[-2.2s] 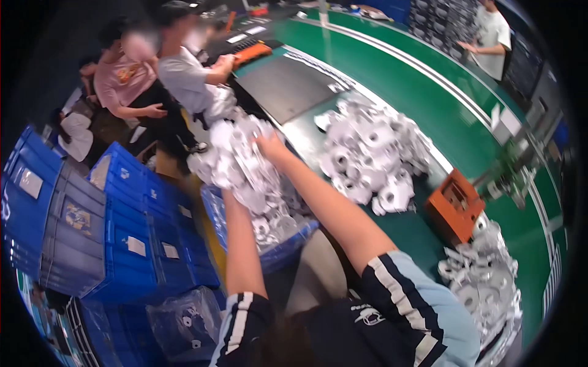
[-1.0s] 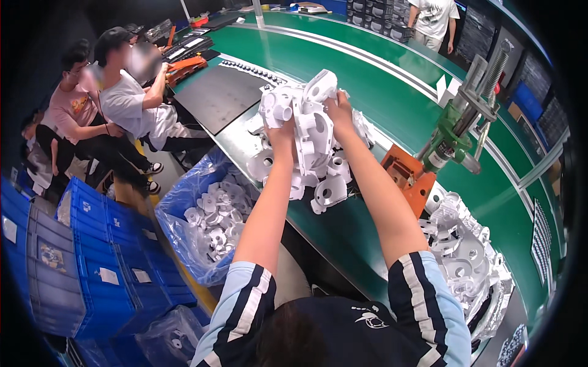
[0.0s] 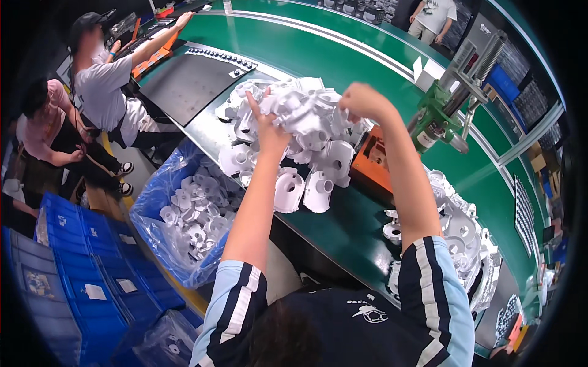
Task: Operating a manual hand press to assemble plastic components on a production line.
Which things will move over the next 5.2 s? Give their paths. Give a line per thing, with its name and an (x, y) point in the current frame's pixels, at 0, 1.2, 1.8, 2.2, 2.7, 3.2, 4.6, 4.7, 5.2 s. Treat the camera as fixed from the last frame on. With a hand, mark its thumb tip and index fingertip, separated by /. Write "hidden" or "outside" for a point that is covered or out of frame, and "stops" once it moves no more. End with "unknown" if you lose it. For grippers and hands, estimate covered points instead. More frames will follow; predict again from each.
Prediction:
white plastic housing piece: hidden (358, 238) (358, 238) (358, 238) (358, 238) (358, 238) (340, 212) (340, 212) (333, 205)
left hand: (297, 117)/(287, 96) (262, 91)/(263, 86) (243, 90)/(252, 79) (208, 146)/(189, 137) (238, 159)/(220, 150) (256, 171)/(237, 162) (303, 187)/(274, 164) (303, 185)/(273, 163) (309, 185)/(276, 160)
right hand: (339, 108)/(341, 109) (283, 132)/(275, 114) (272, 210)/(255, 185) (277, 204)/(257, 180) (276, 209)/(250, 196) (279, 184)/(268, 169) (348, 227)/(344, 200) (347, 226)/(342, 200) (344, 220)/(336, 194)

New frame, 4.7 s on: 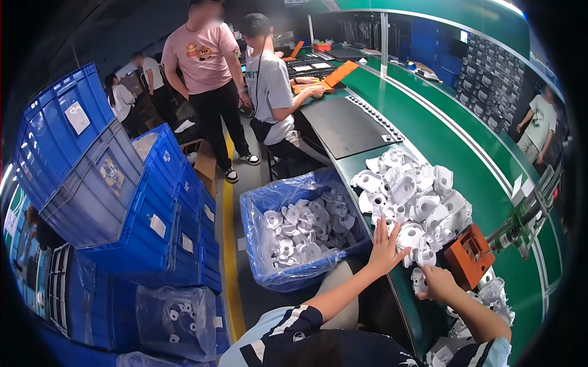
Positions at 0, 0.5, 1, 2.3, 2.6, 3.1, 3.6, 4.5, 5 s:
white plastic housing half with round hole: hidden hidden (436, 257) (436, 257) (436, 257) (429, 239) (436, 244) stops
left hand: (409, 248)/(396, 222) (412, 250)/(400, 220) (412, 257)/(407, 228) (410, 279)/(421, 267) (423, 261)/(434, 251) (425, 255)/(433, 247) (421, 250)/(431, 241) (414, 243)/(424, 230) (415, 245)/(426, 232)
right hand: (419, 297)/(427, 274) (420, 291)/(424, 268) (423, 294)/(427, 269) (448, 217)/(455, 198) (443, 267)/(446, 258) (423, 287)/(435, 273) (417, 274)/(435, 266) (410, 265)/(426, 254) (408, 264)/(429, 254)

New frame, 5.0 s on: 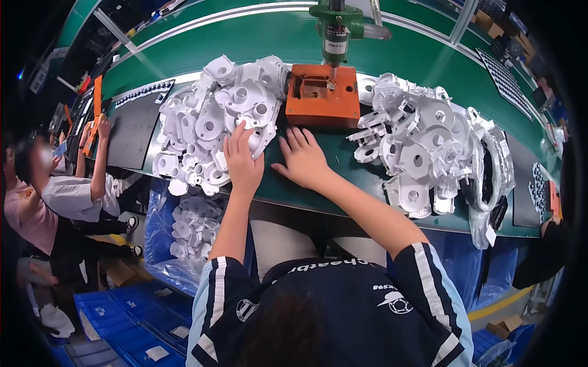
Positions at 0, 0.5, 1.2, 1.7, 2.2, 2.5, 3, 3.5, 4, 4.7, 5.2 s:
white plastic housing half with round hole: (261, 139) (268, 138) (266, 139) (268, 138) (268, 139) (266, 141) (257, 180) (255, 185) (260, 177) (309, 180) (307, 195)
white plastic housing half with pegs: hidden hidden hidden hidden hidden hidden hidden hidden hidden (341, 188) (322, 189)
left hand: (258, 149)/(251, 130) (272, 152)/(259, 129) (270, 148)/(260, 128) (270, 148)/(260, 128) (272, 148)/(260, 130) (274, 147)/(261, 130) (233, 179)/(253, 161) (220, 169)/(255, 172) (235, 182)/(254, 172) (299, 166)/(313, 170) (308, 176)/(323, 172)
right hand: (276, 165)/(285, 135) (272, 152)/(274, 130) (279, 162)/(279, 141) (283, 157)/(291, 125) (304, 175)/(312, 137) (315, 176)/(320, 138) (395, 193)/(392, 178) (502, 180)/(503, 179) (472, 178)/(478, 165) (363, 174)/(353, 164) (328, 177)/(311, 169)

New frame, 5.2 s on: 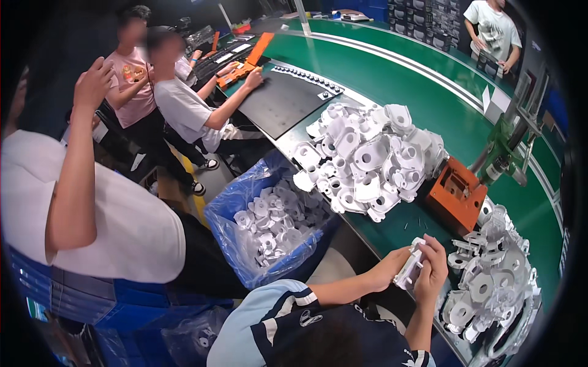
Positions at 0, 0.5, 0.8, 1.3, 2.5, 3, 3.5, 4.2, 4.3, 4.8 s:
white plastic housing half with round hole: (408, 264) (414, 275) (414, 275) (415, 279) hidden (478, 349) (468, 349) (467, 295) (451, 282) (452, 225)
white plastic housing half with pegs: (415, 266) (420, 279) (420, 278) (421, 281) hidden (477, 356) (467, 355) (464, 301) (448, 288) (448, 232)
left hand: (412, 249)/(422, 254) (415, 256)/(425, 261) (415, 254)/(419, 262) (415, 259)/(416, 264) (391, 273)/(394, 270) (373, 277)/(382, 272) (397, 290)/(396, 288) (407, 300)/(422, 279) (421, 300)/(433, 274) (435, 231)/(436, 224)
right hand: (428, 261)/(422, 247) (436, 273)/(433, 263) (433, 271)/(431, 260) (410, 280)/(430, 256) unknown

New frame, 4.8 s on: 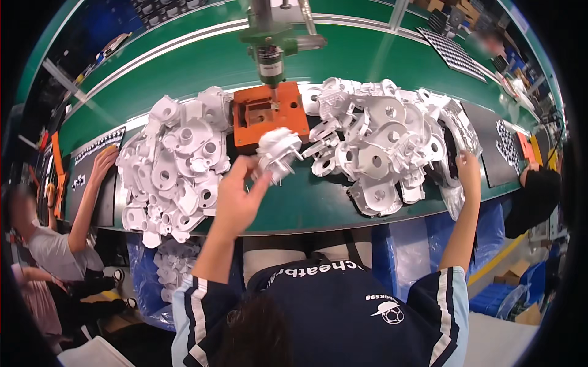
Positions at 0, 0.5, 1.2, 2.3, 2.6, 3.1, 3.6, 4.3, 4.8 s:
white plastic housing half with round hole: (277, 152) (266, 106) stops
white plastic housing half with pegs: (280, 161) (268, 108) stops
clear plastic bag of black parts: (457, 151) (456, 150) (456, 148) (435, 126) stops
small black gear: hidden hidden hidden (311, 98) (285, 102) (279, 105) stops
small metal pin: hidden hidden hidden hidden hidden hidden hidden (300, 105) (284, 98)
left hand: (265, 174)/(261, 167) (254, 117)/(255, 113) (283, 146)/(267, 118) stops
right hand: (460, 154)/(463, 147) (453, 164)/(453, 162) (455, 163)/(455, 164) (325, 101)/(325, 100) (289, 102)/(291, 100) (289, 111)/(287, 105) (294, 168)/(294, 163) (307, 124)/(309, 121) (287, 103)/(286, 100)

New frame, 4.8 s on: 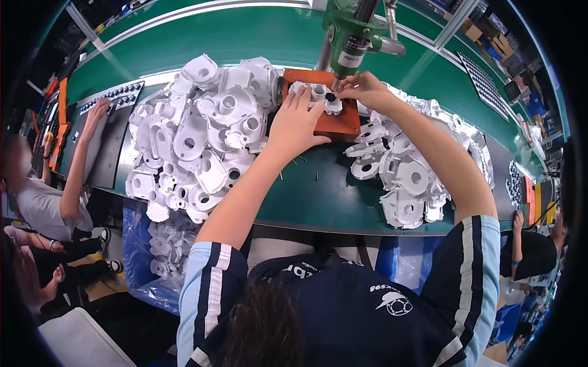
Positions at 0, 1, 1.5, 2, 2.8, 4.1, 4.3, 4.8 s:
white plastic housing half with round hole: (317, 97) (316, 97) (316, 97) (317, 98) (315, 99) (292, 87) (286, 78) (282, 75)
white plastic housing half with pegs: (319, 100) (318, 100) (318, 100) (319, 100) (317, 102) (294, 89) (288, 81) (284, 76)
hand press lever with red knob: (391, 18) (391, 18) (391, 18) (391, 18) (420, 23) (391, 22) stops
left hand: (324, 137)/(318, 105) (324, 137)/(317, 105) (325, 137)/(317, 105) (325, 137)/(316, 106) (322, 140)/(319, 105) (302, 88)/(295, 70) (298, 84)/(290, 61) (292, 81)/(282, 57)
right hand: (338, 95)/(337, 91) (332, 95)/(332, 84) (343, 109)/(335, 92) (375, 94)/(373, 80) (427, 13)/(434, 27) (421, 60)/(415, 52) (413, 71)/(410, 68) (414, 84)/(413, 79)

